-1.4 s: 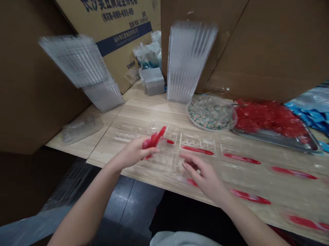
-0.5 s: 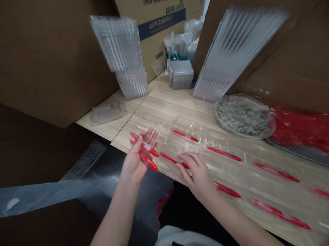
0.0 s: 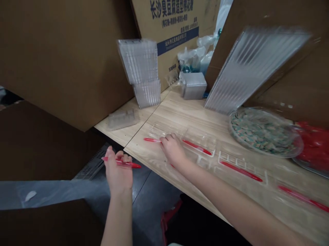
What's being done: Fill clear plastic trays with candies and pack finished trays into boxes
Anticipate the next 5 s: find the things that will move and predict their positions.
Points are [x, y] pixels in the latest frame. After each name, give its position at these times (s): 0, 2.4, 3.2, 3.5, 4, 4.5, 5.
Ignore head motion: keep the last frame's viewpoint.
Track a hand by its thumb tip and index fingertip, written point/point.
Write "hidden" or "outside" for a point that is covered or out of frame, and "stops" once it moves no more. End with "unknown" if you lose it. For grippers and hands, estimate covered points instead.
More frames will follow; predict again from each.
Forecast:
right hand: [163, 142]/[163, 142] outside outside outside unknown

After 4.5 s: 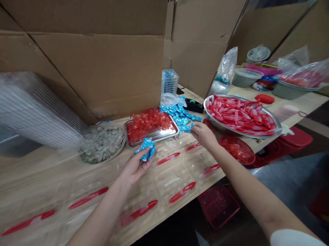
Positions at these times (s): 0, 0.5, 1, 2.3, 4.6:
bunch of blue packets: [146, 149] [149, 152] [147, 159] [158, 194] hidden
blue candy packet: [189, 128] [182, 139] stops
left hand: [149, 150]/[150, 145] [150, 151]/[155, 147] [145, 156]/[147, 154] [165, 183]/[159, 181] [133, 189]/[136, 184]
right hand: [192, 131]/[190, 131] [183, 141]/[180, 138] [162, 148]/[163, 148] [172, 169]/[172, 172] [184, 117]/[181, 112]

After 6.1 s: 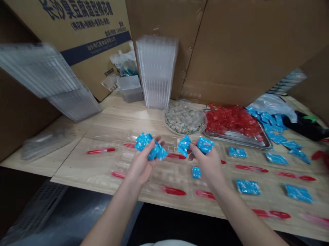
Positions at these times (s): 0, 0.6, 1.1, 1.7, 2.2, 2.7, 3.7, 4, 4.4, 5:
bunch of blue packets: [150, 147] [140, 153] [146, 154] [158, 161] [111, 159] [108, 158] [96, 158] [74, 148] [72, 151] [72, 145]
blue candy packet: hidden hidden hidden hidden hidden hidden hidden hidden [105, 135] [99, 138]
blue candy packet: hidden hidden [162, 149] [194, 163] [136, 129] stops
blue candy packet: [185, 146] [168, 152] [166, 140] stops
blue candy packet: hidden hidden hidden hidden hidden hidden [120, 153] [131, 151] [129, 157] [129, 157]
left hand: [160, 143]/[160, 140] [149, 161]/[148, 158] [154, 166]/[149, 159] [158, 167]/[155, 158] [121, 166]/[114, 164] [116, 164]/[109, 167] [101, 152]/[103, 150] [78, 143]/[76, 144] [82, 142]/[82, 142] [78, 136]/[83, 135]
right hand: [187, 145]/[188, 147] [173, 149]/[173, 148] [150, 156]/[155, 158] [190, 154]/[183, 160] [128, 140]/[130, 131] [138, 137]/[139, 135] [114, 150]/[120, 150] [128, 152]/[127, 146] [102, 137]/[102, 134] [89, 154]/[95, 142]

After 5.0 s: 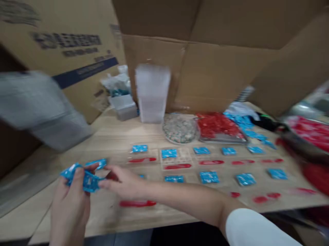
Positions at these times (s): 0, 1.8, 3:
clear plastic cover: [180, 127] [180, 127] [179, 121]
left hand: [89, 165]/[91, 164] [238, 177]/[240, 178] [165, 123]/[155, 123]
right hand: [104, 183]/[105, 169] [224, 122]/[223, 112] [195, 120]/[193, 115]

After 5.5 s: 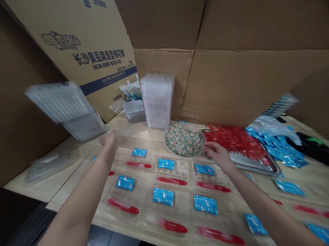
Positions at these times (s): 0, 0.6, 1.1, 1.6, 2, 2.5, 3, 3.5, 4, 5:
small green-and-white wrapped candies: hidden hidden [191, 134] [191, 141] [187, 142] [188, 143] [187, 146] [190, 147] [192, 150] [195, 150]
right hand: [204, 148]/[203, 145] [191, 132]/[188, 130] [190, 135]/[189, 136] [194, 141]/[192, 142] [192, 140]/[191, 139] [191, 144]/[191, 143] [195, 146]/[195, 145] [193, 149]/[192, 148] [192, 150]/[193, 150] [197, 150]/[197, 146]

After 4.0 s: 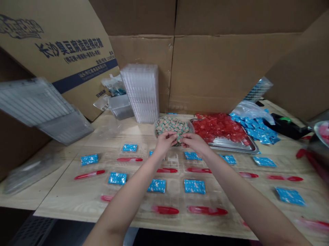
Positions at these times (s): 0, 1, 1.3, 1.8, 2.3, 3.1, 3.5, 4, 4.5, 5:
small green-and-white wrapped candies: [179, 139] [181, 139] [184, 143] [184, 139] [188, 139] [181, 135] [182, 136] [182, 136] [174, 135] [178, 137]
left hand: [178, 134]/[176, 134] [179, 138]/[180, 137] [184, 140]/[183, 139] [182, 139]/[182, 138] [187, 140]/[187, 136] [179, 134]/[182, 134] [179, 134]/[183, 134] [180, 135]/[182, 135] [172, 135]/[173, 135] [177, 135]/[178, 133]
right hand: [179, 139]/[180, 139] [183, 139]/[183, 135] [183, 141]/[184, 138] [188, 136]/[188, 136] [189, 141]/[187, 137] [185, 138]/[182, 126] [185, 138]/[181, 126] [185, 135]/[182, 130] [177, 131]/[175, 129] [182, 141]/[180, 136]

